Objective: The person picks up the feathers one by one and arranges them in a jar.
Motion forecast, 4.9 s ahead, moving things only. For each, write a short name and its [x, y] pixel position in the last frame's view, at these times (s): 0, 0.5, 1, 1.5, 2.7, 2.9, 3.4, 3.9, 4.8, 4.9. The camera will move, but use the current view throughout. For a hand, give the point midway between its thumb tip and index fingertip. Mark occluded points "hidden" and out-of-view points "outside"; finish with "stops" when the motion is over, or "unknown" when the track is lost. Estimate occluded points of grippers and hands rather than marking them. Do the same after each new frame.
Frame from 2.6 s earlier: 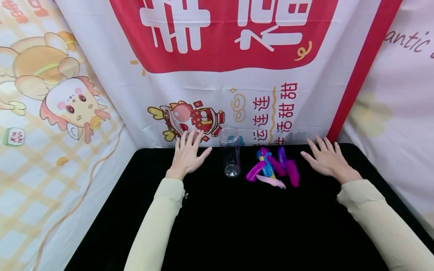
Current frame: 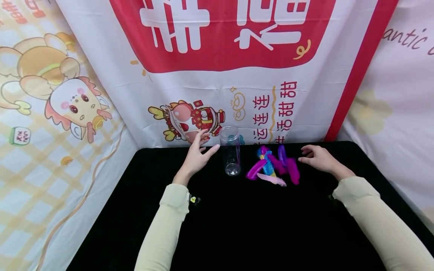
left hand: [210, 136] [214, 136] [216, 136] [219, 136] [222, 136] [223, 136] [224, 135] [226, 136] stops
right hand: [296, 154] [293, 155] [292, 156] [291, 157] [285, 162] stops

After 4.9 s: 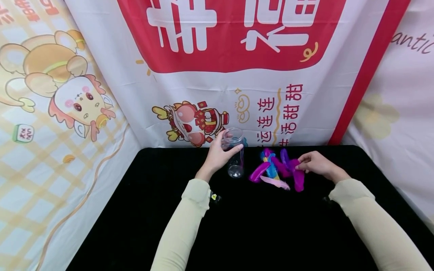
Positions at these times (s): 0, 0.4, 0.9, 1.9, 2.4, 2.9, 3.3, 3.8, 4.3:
fluffy magenta feather: [298, 176] [298, 176] [299, 175] [295, 167] [293, 164] [291, 162] [289, 161] [287, 159] [284, 157]
right hand: [292, 167] [293, 166] [293, 165] [290, 157] [288, 155] [287, 153] [286, 152] [283, 150] [281, 148]

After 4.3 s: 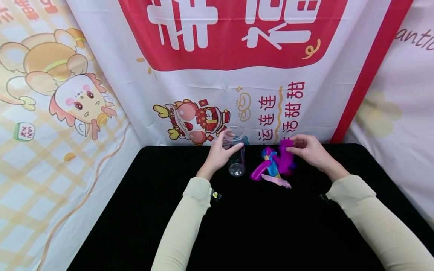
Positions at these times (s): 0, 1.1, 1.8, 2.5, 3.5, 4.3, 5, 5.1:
fluffy magenta feather: [285, 156] [280, 152] [274, 148] [272, 147] [267, 142] [263, 138] [260, 132] [259, 131]
right hand: [282, 146] [276, 142] [271, 139] [269, 138] [264, 134] [261, 129] [260, 125] [260, 124]

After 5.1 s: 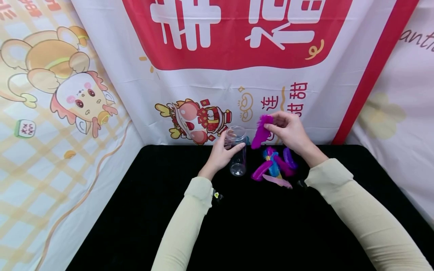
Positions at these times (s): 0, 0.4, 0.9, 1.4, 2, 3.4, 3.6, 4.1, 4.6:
fluffy magenta feather: [262, 132] [260, 130] [258, 128] [257, 125] [255, 122] [246, 120] [244, 121] [240, 124] [240, 126]
right hand: [262, 124] [261, 122] [260, 120] [258, 118] [258, 115] [248, 113] [247, 115] [242, 117] [241, 120]

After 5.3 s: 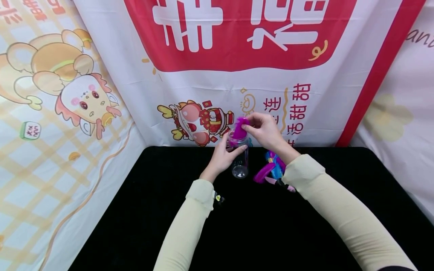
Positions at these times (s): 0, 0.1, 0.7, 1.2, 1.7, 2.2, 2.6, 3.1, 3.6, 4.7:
fluffy magenta feather: [239, 132] [239, 133] [239, 137] [241, 164] stops
right hand: [239, 125] [239, 125] [238, 125] [237, 126] [239, 126] [247, 128] [252, 129] [260, 133] [267, 136] [274, 149]

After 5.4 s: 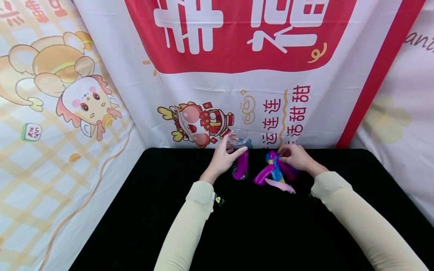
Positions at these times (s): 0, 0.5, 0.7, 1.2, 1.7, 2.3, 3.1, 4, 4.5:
magenta feather: [287, 170] [287, 170] [287, 170] [287, 172] [288, 173] [287, 173] [285, 170] [279, 167] [277, 166]
right hand: [275, 156] [275, 159] [274, 161] [274, 164] [275, 165] [276, 164] [277, 158] [277, 155] [276, 154]

